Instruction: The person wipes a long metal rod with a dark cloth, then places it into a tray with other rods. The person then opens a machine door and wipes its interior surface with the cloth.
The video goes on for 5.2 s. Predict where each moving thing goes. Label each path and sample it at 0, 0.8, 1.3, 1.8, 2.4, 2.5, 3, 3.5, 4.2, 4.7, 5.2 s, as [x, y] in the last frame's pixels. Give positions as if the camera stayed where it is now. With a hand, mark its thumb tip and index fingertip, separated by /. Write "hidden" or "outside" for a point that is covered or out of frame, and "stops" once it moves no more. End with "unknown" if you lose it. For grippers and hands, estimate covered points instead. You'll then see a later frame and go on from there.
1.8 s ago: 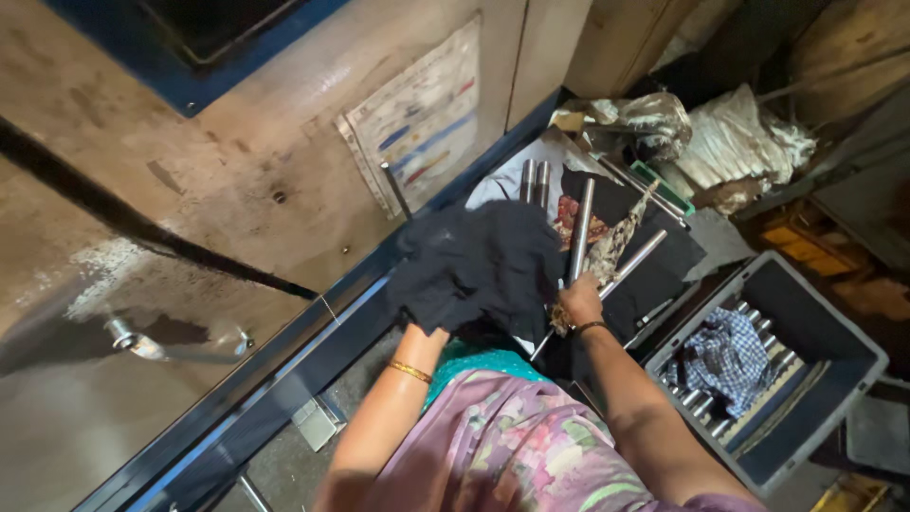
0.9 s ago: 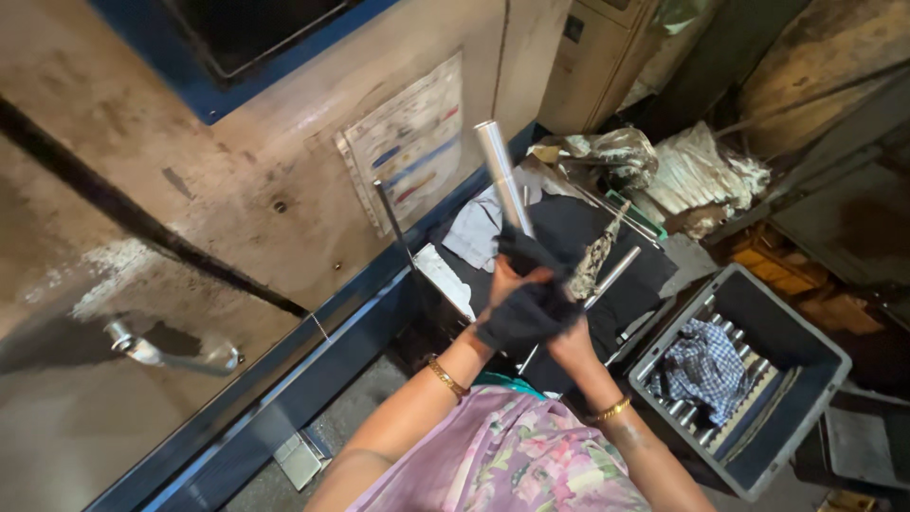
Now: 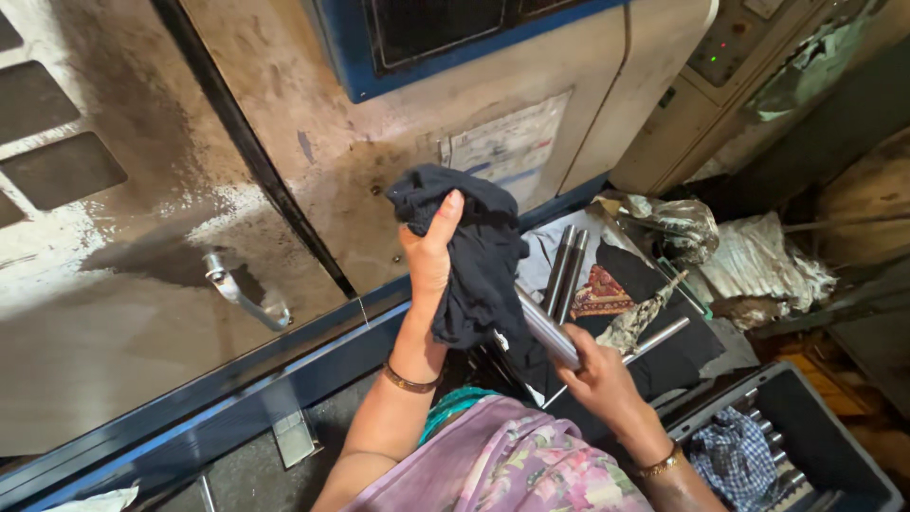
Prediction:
long hollow steel rod: [505, 284] [481, 294] [473, 273] [490, 241] [502, 233] [505, 233] [611, 283] [674, 294] [700, 296] [698, 294] [593, 269]
dark wiping cloth: [469, 253] [463, 262] [479, 290] [541, 313] [507, 306] [507, 302] [546, 335] [540, 395] [524, 390] [537, 382] [548, 374]
left hand: [453, 195]/[452, 186] [452, 234]/[451, 221] [482, 325]/[484, 310] [548, 302]/[544, 287] [534, 291]/[530, 277] [533, 285]/[528, 275] [561, 338]/[559, 322] [574, 386]/[583, 364] [559, 383]/[571, 369] [507, 324]/[477, 289] [568, 341]/[576, 310]
right hand: [558, 363]/[560, 327] [532, 368]/[530, 341] [527, 374]/[525, 342] [540, 344]/[541, 305] [562, 275]/[527, 242] [546, 300]/[533, 254] [600, 268]/[592, 257] [734, 261]/[687, 274] [778, 268]/[730, 282] [789, 261]/[743, 277] [611, 272]/[580, 246]

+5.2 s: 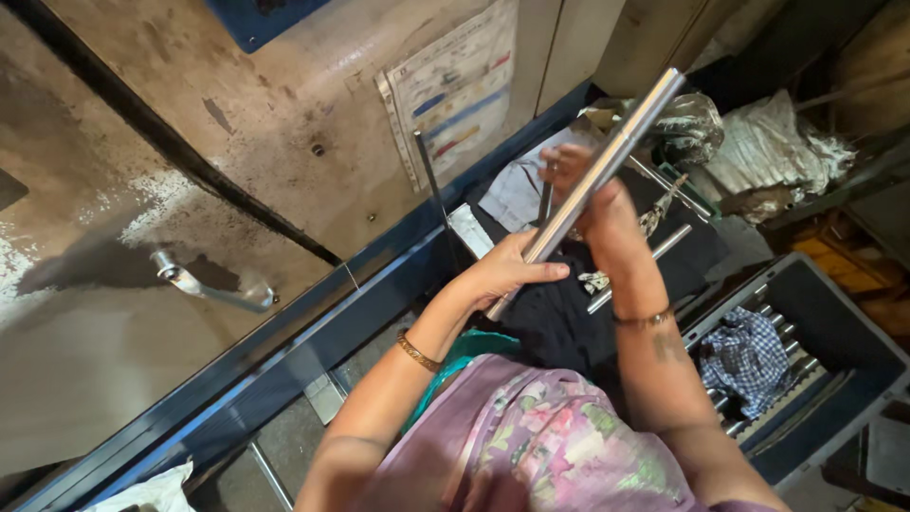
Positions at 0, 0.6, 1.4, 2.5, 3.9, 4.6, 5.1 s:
long hollow steel rod: [583, 192] [535, 157] [589, 195] [587, 209] [604, 106] [649, 136] [576, 123]
dark wiping cloth: [547, 310] [609, 274] [609, 173] [556, 206] stops
patterned rag on a thin cleaning stick: [640, 230] [640, 230] [640, 230] [640, 230] [651, 195] [587, 243] [558, 250]
left hand: [564, 273]/[570, 239] [556, 231]/[548, 222] [554, 282]/[541, 268] [569, 282]/[552, 276] [598, 197]/[595, 166] [600, 221]/[602, 197] [568, 219]/[560, 190]
right hand: [601, 192]/[565, 169] [602, 274]/[612, 224] [658, 176]/[634, 165] [621, 189]/[626, 190] [595, 249]/[604, 225] [566, 246]/[582, 201] [549, 279]/[542, 272]

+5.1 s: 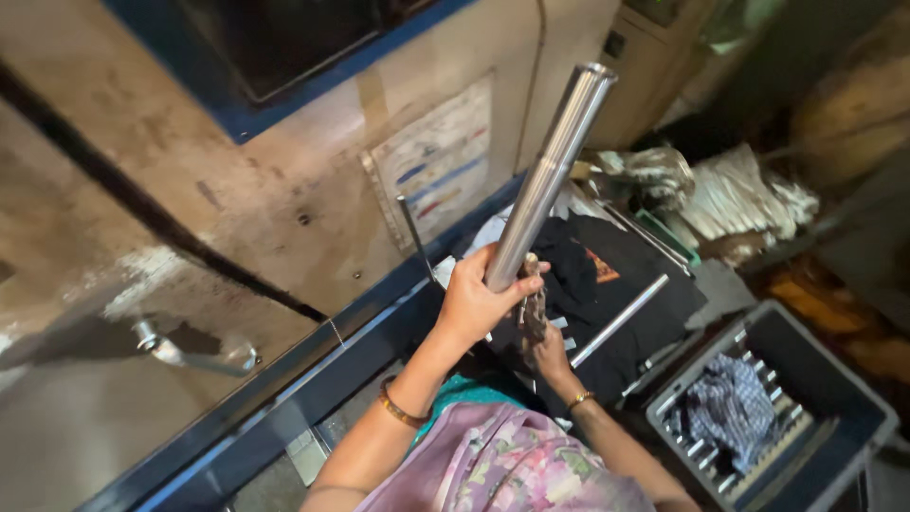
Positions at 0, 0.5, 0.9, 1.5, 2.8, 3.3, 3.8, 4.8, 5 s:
long hollow steel rod: [540, 192] [127, 321] outside outside outside outside outside outside outside
patterned rag on a thin cleaning stick: [532, 306] [464, 303] [332, 359] [286, 507] [333, 430] [301, 445] [312, 466] outside outside
left hand: [537, 281]/[529, 253] [263, 328]/[259, 337] outside outside outside outside outside outside outside
right hand: [528, 328]/[522, 321] [485, 326]/[486, 315] [435, 370]/[421, 352] [390, 449]/[356, 452] [394, 388]/[374, 376] [352, 351]/[333, 359] [315, 334]/[294, 348] outside outside

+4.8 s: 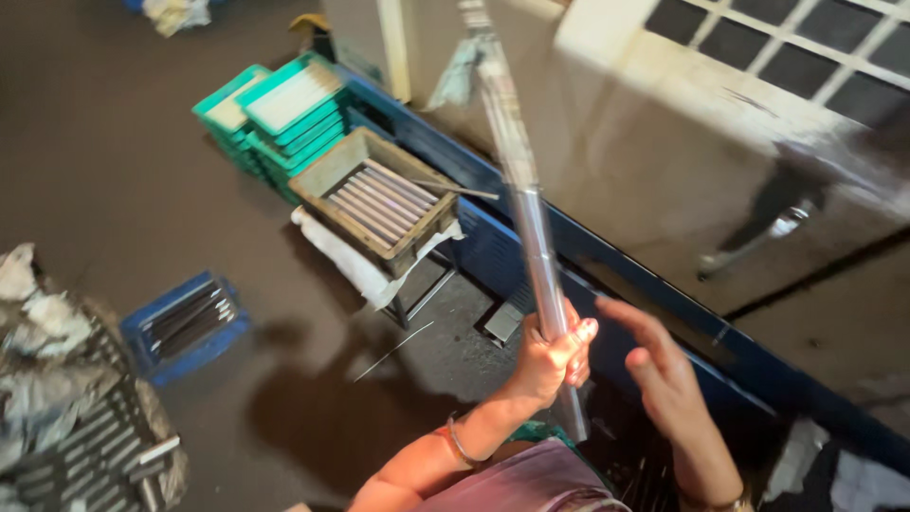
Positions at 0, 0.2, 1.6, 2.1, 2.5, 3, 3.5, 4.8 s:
long hollow steel rod: [550, 313] [615, 344] [834, 468] [874, 494] [792, 429] [729, 410] [607, 420] [479, 417]
patterned rag on a thin cleaning stick: [500, 114] [746, 179] outside outside outside outside hidden hidden
left hand: [593, 327]/[573, 339] [632, 374]/[613, 356] [816, 487]/[794, 463] [853, 503]/[835, 475] [764, 417]/[774, 402] [711, 397]/[714, 383] [604, 425]/[606, 401] [467, 419]/[459, 405]
right hand: [639, 355]/[612, 306] [771, 322]/[705, 267] outside outside outside outside [617, 446]/[601, 406] [507, 440]/[489, 413]

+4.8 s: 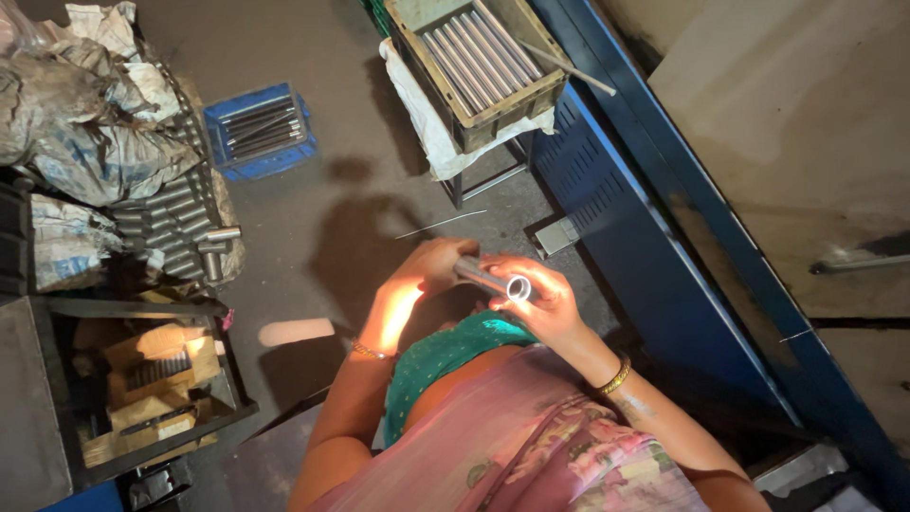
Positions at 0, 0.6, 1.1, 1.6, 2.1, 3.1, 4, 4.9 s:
long hollow steel rod: [483, 276] [463, 288] [402, 231] [432, 272] [387, 309] [450, 312] [381, 194] [323, 140]
left hand: [473, 277]/[471, 262] [511, 298]/[520, 277] [442, 216]/[442, 221] [426, 200]/[432, 224] [426, 229]/[453, 229] [408, 269]/[439, 267] [453, 175]/[452, 181] [357, 107]/[349, 113]
right hand: [499, 302]/[493, 272] [472, 308]/[469, 264] [532, 271]/[528, 233] [468, 295]/[450, 257] [431, 286]/[406, 259] [465, 312]/[440, 293] [506, 239]/[498, 209] [508, 242]/[509, 226]

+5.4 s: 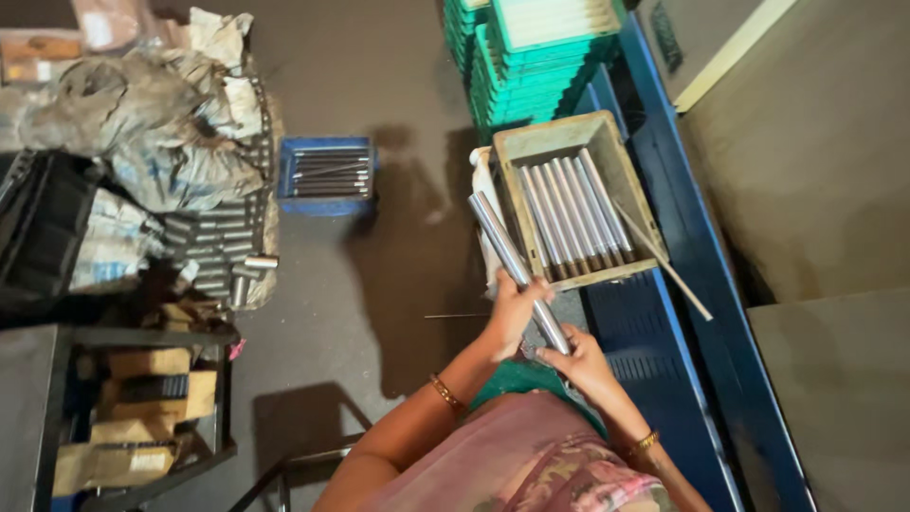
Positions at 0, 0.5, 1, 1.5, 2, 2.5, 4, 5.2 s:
long hollow steel rod: [520, 274] [580, 247] [570, 261] [569, 252] [569, 252] [569, 252] hidden hidden
left hand: [542, 282]/[529, 275] [571, 293]/[573, 285] [593, 292]/[597, 286] [591, 291]/[594, 284] [600, 299]/[606, 290] [623, 302]/[616, 324] outside outside
right hand: [542, 353]/[546, 342] [572, 299]/[577, 303] [571, 291]/[567, 273] [566, 304]/[569, 292] [582, 292]/[583, 274] [607, 293]/[603, 283] outside outside

